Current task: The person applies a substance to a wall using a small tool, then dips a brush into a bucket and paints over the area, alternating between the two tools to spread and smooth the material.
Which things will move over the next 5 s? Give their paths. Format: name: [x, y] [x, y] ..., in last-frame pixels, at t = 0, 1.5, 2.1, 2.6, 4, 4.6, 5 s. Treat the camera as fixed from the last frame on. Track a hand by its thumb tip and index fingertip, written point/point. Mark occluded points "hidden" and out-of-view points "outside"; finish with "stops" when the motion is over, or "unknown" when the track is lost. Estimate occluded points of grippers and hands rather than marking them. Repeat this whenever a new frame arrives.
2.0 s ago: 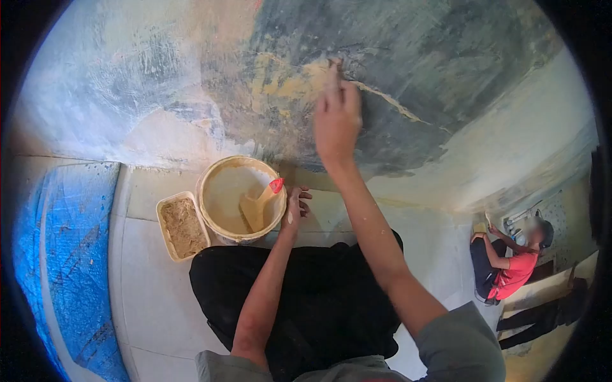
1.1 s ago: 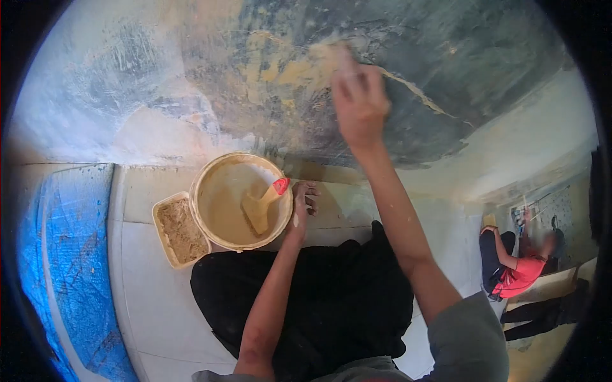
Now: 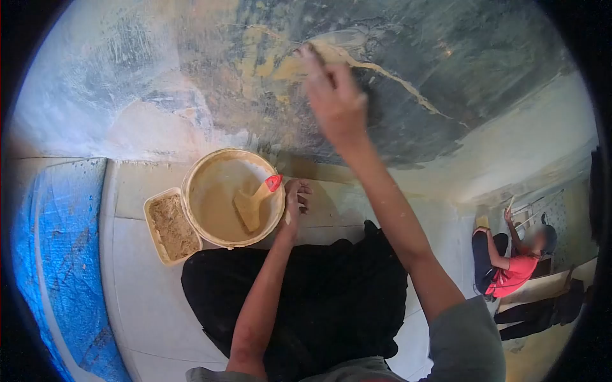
small folded piece of sandpaper: [312, 57] [352, 46] [319, 75] [335, 77] [366, 54] [324, 96] [365, 57]
right hand: [329, 80]/[329, 46] [307, 88]/[292, 62] [317, 96]/[317, 70] [331, 100]/[325, 75] [374, 84]/[362, 48] [343, 109]/[322, 92] [372, 80]/[363, 51]

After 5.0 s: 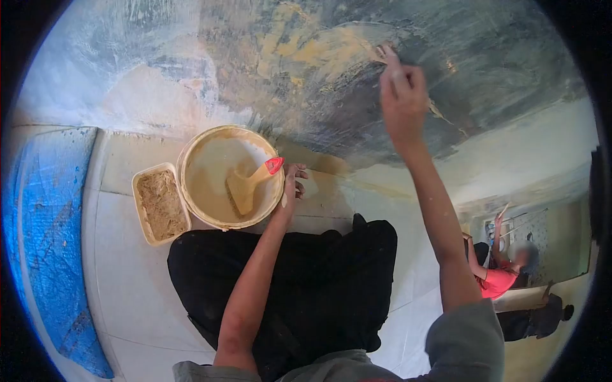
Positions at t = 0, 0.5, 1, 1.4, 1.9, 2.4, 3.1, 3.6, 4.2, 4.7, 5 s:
small folded piece of sandpaper: [386, 54] [381, 70] [346, 81] [389, 46] [372, 46] [381, 39] [298, 76] [313, 56] [291, 66] [290, 67] [311, 42]
right hand: [388, 77]/[387, 48] [386, 95]/[376, 68] [362, 100]/[343, 81] [373, 75]/[362, 48] [365, 79]/[354, 50] [361, 73]/[350, 42] [320, 89]/[295, 68] [343, 64]/[330, 36] [310, 80]/[288, 56] [313, 75]/[281, 56] [324, 64]/[304, 36]

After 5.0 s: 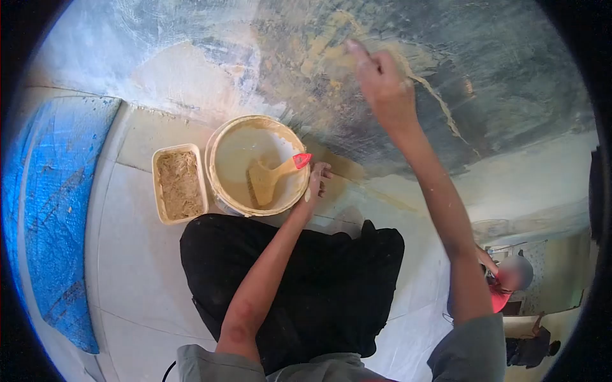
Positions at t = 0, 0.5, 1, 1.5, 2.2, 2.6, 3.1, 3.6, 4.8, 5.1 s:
small folded piece of sandpaper: [357, 51] [357, 168] [350, 185] [230, 171] [238, 160] [244, 153] [252, 143] [242, 146] [238, 146] [300, 145]
left hand: [318, 163]/[327, 168] [323, 163]/[333, 168] [352, 182]/[348, 180] [227, 163]/[225, 161] [247, 166]/[236, 162] unknown
right hand: [365, 73]/[353, 44] [370, 161]/[354, 150] [354, 180]/[347, 168] [361, 168]/[349, 164] [332, 174]/[328, 169] unknown

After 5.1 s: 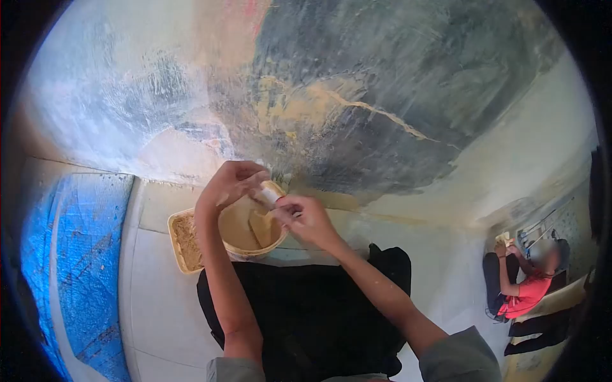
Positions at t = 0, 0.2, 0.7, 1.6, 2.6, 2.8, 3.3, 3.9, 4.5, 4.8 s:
small folded piece of sandpaper: [274, 195] [308, 188] [317, 187] [337, 98] [343, 165] [345, 223] [321, 239] [437, 130] outside [491, 1]
left hand: [262, 175]/[262, 173] [307, 178]/[305, 164] [318, 177]/[315, 175] [328, 105]/[337, 99] [349, 163]/[343, 163] [348, 211]/[341, 210] [324, 234]/[319, 231] [310, 232]/[314, 231] [295, 228]/[305, 229] [291, 228]/[301, 230]
right hand: [277, 217]/[277, 213] [307, 198]/[305, 195] [318, 192]/[313, 192] [320, 200]/[318, 198] [325, 209]/[323, 205] [356, 214]/[349, 208] [328, 240]/[327, 235] [441, 139]/[446, 132] [484, 17]/outside [496, 23]/[495, 7]

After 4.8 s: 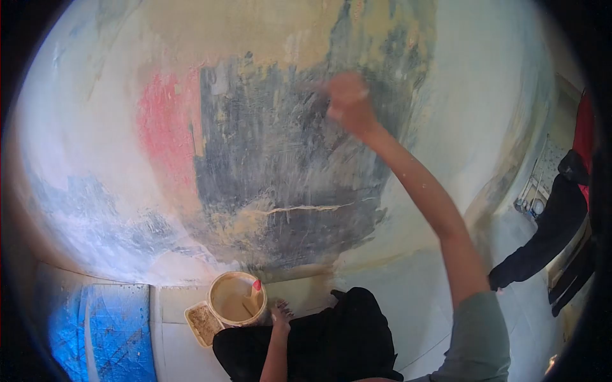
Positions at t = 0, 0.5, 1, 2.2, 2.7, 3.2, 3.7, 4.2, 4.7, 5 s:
small folded piece of sandpaper: [318, 88] [339, 69] [281, 160] [273, 256] [292, 291] [291, 288] [271, 294] [253, 299] [237, 302] [232, 299]
left hand: [274, 300]/[282, 300] [272, 301]/[280, 301] [268, 302]/[277, 302] [271, 299]/[282, 297] [289, 296]/[290, 293] [291, 297]/[286, 293] [235, 298]/[231, 298] [240, 302]/[237, 300] [232, 303]/[228, 301] [227, 304]/[223, 305]
right hand: [330, 103]/[320, 94] [343, 93]/[334, 82] [310, 155]/[298, 148] [278, 262]/[277, 257] [293, 291]/[292, 291] [297, 282]/[296, 283] [296, 284]/[296, 286] [291, 283]/[291, 284] [290, 288]/[290, 288] [290, 288]/[290, 288]

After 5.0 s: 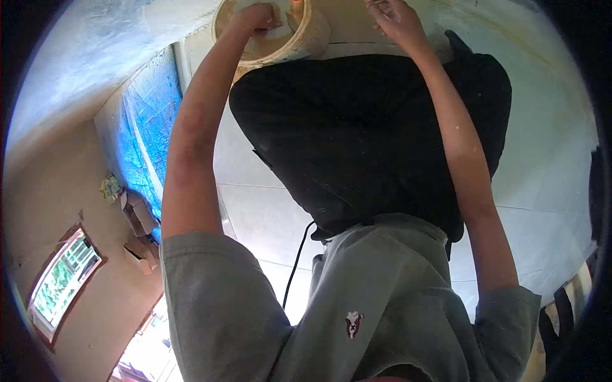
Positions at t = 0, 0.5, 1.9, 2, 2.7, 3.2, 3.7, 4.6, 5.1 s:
small folded piece of sandpaper: [274, 19] hidden outside outside outside outside outside outside outside
left hand: [267, 27]/[260, 31] [278, 25]/[273, 24] outside outside outside outside outside outside outside
right hand: [368, 1]/[369, 2] [371, 9]/[372, 5] [379, 9]/[377, 5] [379, 11]/[377, 3] [392, 15]/[393, 10] [387, 10]/[395, 3] [381, 10]/[386, 6] [383, 12]/[386, 8] [373, 5]/[385, 7]

